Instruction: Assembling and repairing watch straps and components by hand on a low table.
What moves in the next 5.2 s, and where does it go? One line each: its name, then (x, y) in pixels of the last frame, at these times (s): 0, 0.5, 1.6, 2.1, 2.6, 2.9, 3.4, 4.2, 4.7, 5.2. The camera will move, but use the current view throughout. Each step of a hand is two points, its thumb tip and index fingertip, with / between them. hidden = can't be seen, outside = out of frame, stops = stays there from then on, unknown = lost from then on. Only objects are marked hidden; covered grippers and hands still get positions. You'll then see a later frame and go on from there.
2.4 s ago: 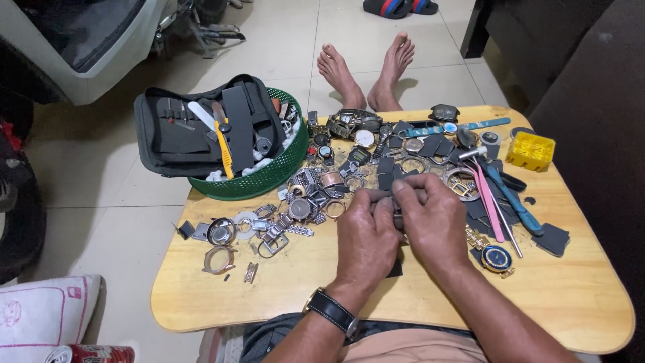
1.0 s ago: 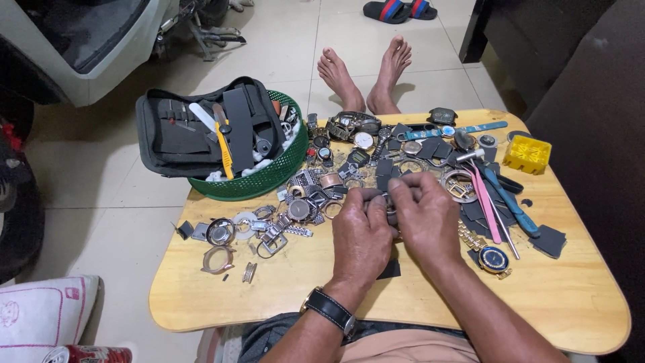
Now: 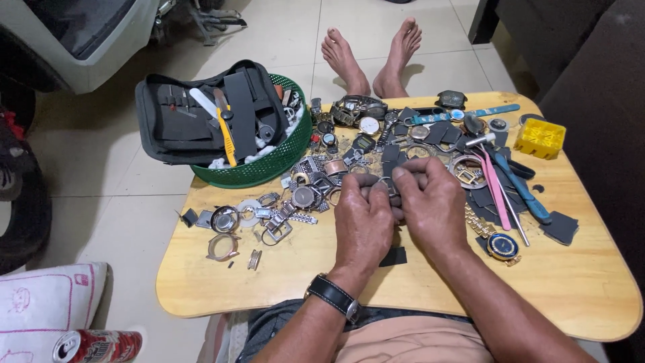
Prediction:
left hand: (378, 187)/(381, 180) (383, 188)/(395, 188) (380, 190)/(389, 177) (376, 188)/(382, 175) (372, 184)/(376, 177) (374, 184)/(379, 183) stops
right hand: (403, 173)/(404, 168) (402, 176)/(404, 170) (399, 178)/(403, 172) (401, 182)/(395, 172) (399, 180)/(400, 171) (400, 183)/(404, 172) (408, 175)/(412, 165) (390, 184)/(392, 175) (395, 181)/(400, 168) (399, 179)/(405, 167)

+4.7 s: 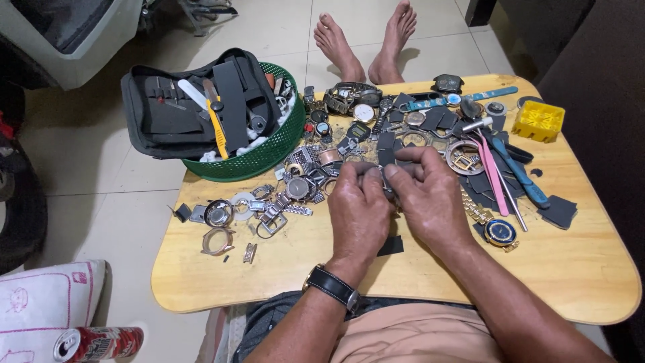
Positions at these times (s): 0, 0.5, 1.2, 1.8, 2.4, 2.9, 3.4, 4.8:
right hand: (393, 170)/(398, 156) (396, 167)/(403, 155) (394, 171)/(405, 155) (402, 162)/(399, 156) (401, 167)/(400, 162) (397, 169)/(397, 165) (398, 165)/(398, 161) (405, 160)/(408, 154)

